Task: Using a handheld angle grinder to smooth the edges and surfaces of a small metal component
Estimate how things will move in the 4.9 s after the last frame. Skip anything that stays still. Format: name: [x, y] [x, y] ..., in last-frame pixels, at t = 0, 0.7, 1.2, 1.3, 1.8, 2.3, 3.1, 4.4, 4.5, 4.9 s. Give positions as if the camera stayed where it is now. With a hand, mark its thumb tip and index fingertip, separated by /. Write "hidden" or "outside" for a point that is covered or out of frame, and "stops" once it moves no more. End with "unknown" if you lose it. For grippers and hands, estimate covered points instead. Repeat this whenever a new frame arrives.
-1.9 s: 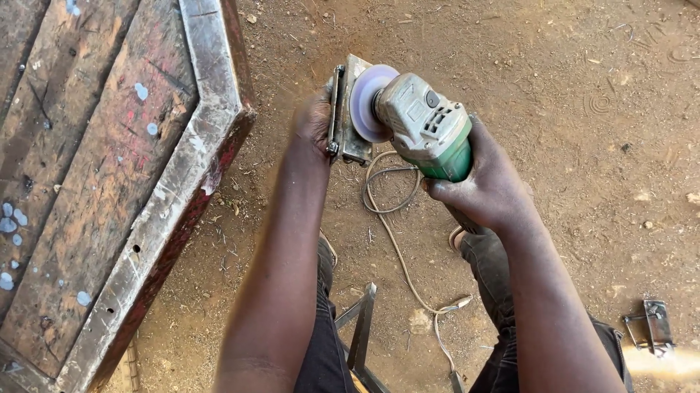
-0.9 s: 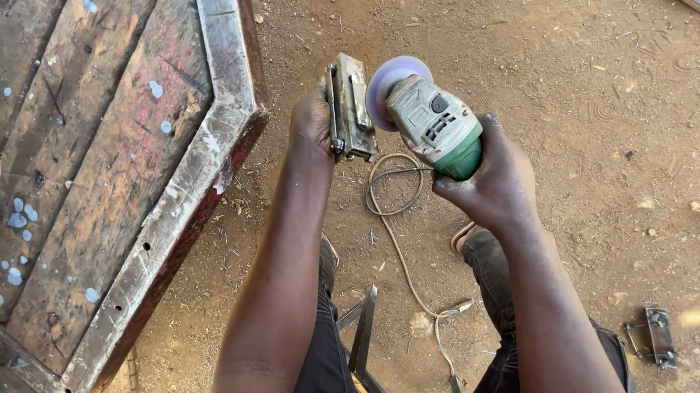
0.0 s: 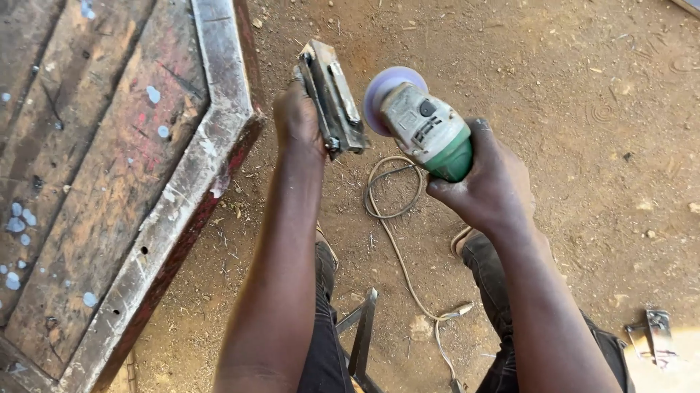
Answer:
green and grey angle grinder: [431, 133] [428, 130] [434, 127] [435, 123] [424, 134] [422, 142] [490, 118] [496, 113] [491, 110] [486, 109]
welded metal bracket with bolts: [332, 99] [327, 89] [320, 77] [322, 76] [327, 71] [323, 73] [406, 129] [400, 121] [402, 125] [405, 129]
left hand: [298, 85]/[298, 86] [293, 55]/[311, 58] [278, 51]/[308, 62] [291, 50]/[297, 55] [304, 53]/[305, 55] [301, 53]/[302, 58] [414, 131]/[409, 107] [407, 118]/[407, 92] [414, 123]/[418, 97] [411, 125]/[419, 101]
right hand: [429, 186]/[459, 128] [421, 182]/[452, 136] [422, 177]/[458, 135] [425, 173]/[465, 129] [416, 182]/[448, 148] [415, 188]/[444, 146] [469, 151]/[512, 114] [470, 146]/[514, 116] [468, 146]/[511, 110] [461, 148]/[504, 116]

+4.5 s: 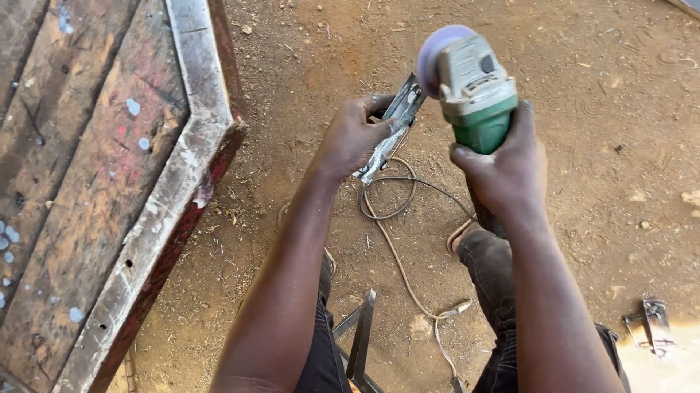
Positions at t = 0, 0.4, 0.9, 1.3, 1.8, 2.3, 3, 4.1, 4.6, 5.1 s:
green and grey angle grinder: [478, 111] [474, 110] [467, 111] [465, 108] [462, 108] [465, 107] [469, 109] [506, 133] [501, 117] [500, 124]
welded metal bracket with bolts: [392, 129] [395, 132] [393, 137] [394, 135] [395, 139] [396, 138] [388, 128] [393, 214] hidden hidden
left hand: [403, 126]/[406, 100] [401, 128]/[407, 104] [408, 125]/[407, 107] [399, 130]/[405, 107] [405, 135]/[409, 113] [408, 133]/[411, 114] [401, 125]/[399, 101] [384, 210]/[398, 176] outside outside
right hand: [457, 147]/[499, 110] [451, 149]/[491, 116] [449, 152]/[489, 123] [450, 154]/[491, 118] [447, 155]/[488, 118] [447, 155]/[488, 115] [450, 152]/[490, 118] [481, 135]/[506, 118] [481, 115]/[508, 100] [475, 125]/[503, 112]

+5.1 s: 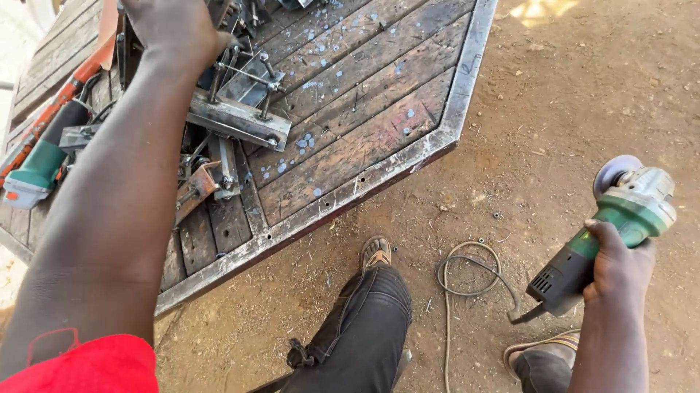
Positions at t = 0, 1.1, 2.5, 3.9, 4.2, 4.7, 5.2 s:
green and grey angle grinder: [610, 231] [666, 239] [572, 245] [554, 241] [558, 245] [552, 241] [542, 237]
welded metal bracket with bolts: hidden [519, 196] [495, 196] [494, 202] [495, 199] [491, 198] [485, 186]
left hand: [235, 44]/[193, 3] [504, 185]/[528, 188] [488, 176]/[496, 179] [498, 177]/[502, 187] [497, 177]/[504, 194] [492, 179]/[504, 186] [489, 158]/[517, 182]
right hand: [589, 222]/[617, 225] [646, 227]/[674, 233] [549, 251]/[569, 236] [540, 245]/[550, 231] [545, 251]/[553, 231] [537, 258]/[559, 225] [528, 259]/[547, 219]

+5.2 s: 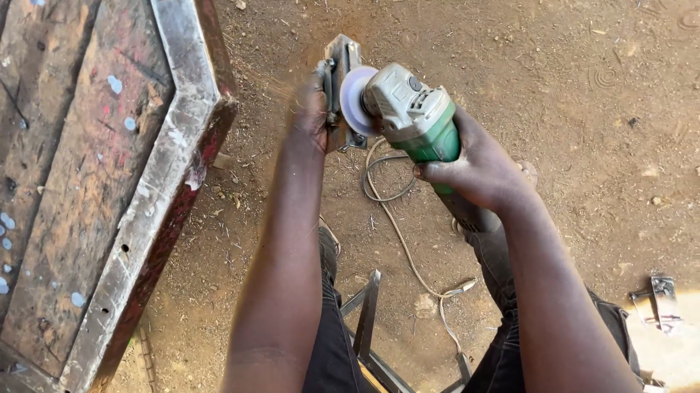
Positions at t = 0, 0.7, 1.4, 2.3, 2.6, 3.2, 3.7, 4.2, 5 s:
green and grey angle grinder: [427, 133] [436, 120] [432, 124] [429, 138] [431, 157] [427, 159] [414, 154] [409, 143] [411, 141]
welded metal bracket with bolts: [341, 93] [343, 92] [335, 91] [307, 87] [302, 81] [304, 76] [299, 75] [295, 72] [288, 68]
left hand: [324, 55]/[376, 64] [333, 68]/[337, 82] [321, 67]/[328, 76] [279, 80]/[285, 78] [255, 57]/[274, 54] [296, 49]/[275, 78] [293, 46]/[284, 43] [290, 45]/[282, 40] [280, 40]/[276, 41]
right hand: [421, 173]/[424, 103] [424, 154]/[439, 108] [421, 157]/[438, 111] [410, 157]/[434, 121] [412, 154]/[431, 136] [413, 157]/[425, 137] [400, 173]/[416, 145] [393, 178]/[424, 139] [397, 178]/[429, 151]

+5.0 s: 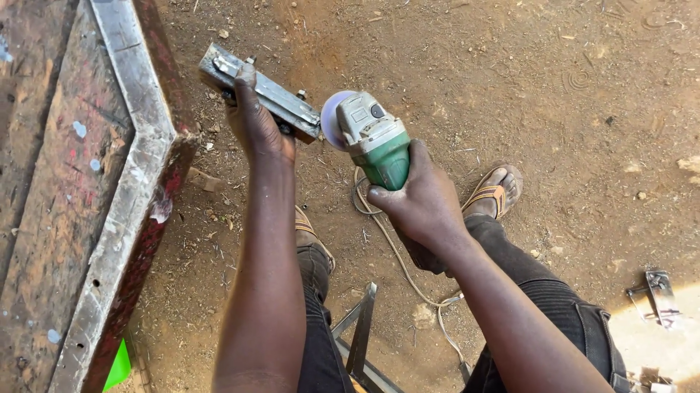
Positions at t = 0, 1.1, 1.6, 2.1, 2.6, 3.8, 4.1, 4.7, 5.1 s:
green and grey angle grinder: [383, 156] [377, 152] [384, 151] [383, 148] [385, 149] [388, 146] [389, 142] [393, 133] [393, 132]
welded metal bracket with bolts: [261, 94] [272, 103] [271, 101] [275, 97] [279, 94] [276, 94] [274, 92] [288, 92] [295, 85]
left hand: [250, 69]/[249, 68] [248, 82]/[259, 77] [249, 78]/[258, 76] [263, 76]/[261, 71] [274, 69]/[268, 70] [264, 75]/[264, 70] [259, 65]/[259, 66] [277, 70]/[272, 71] [280, 69]/[275, 76]
right hand: [371, 192]/[402, 165] [366, 192]/[397, 155] [370, 186]/[403, 155] [372, 187]/[403, 152] [374, 186]/[404, 152] [378, 185]/[407, 153] [380, 181]/[411, 152] [385, 177]/[419, 145] [385, 177]/[423, 140]

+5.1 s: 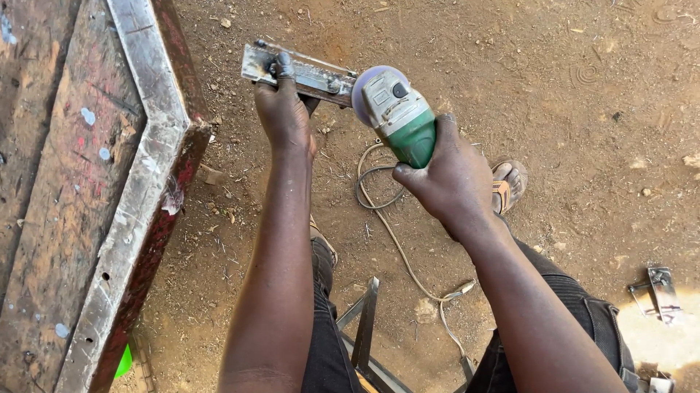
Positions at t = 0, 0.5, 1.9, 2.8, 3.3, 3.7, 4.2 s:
green and grey angle grinder: [402, 124] [403, 124] [448, 112] [434, 115] [464, 107] [437, 111] [422, 116]
welded metal bracket with bolts: [302, 75] [302, 79] [339, 98] [363, 117] [376, 117] [365, 108] [359, 93]
left hand: [287, 59]/[281, 66] [285, 60]/[289, 73] [315, 64]/[333, 57] [338, 67]/[349, 65] [350, 74]/[393, 101] [332, 68]/[359, 62] [304, 67]/[370, 57]
right hand: [394, 171]/[433, 133] [392, 172]/[430, 135] [428, 141]/[465, 112] [423, 155]/[457, 127] [443, 138]/[485, 119] [420, 151]/[461, 120] [412, 163]/[445, 119]

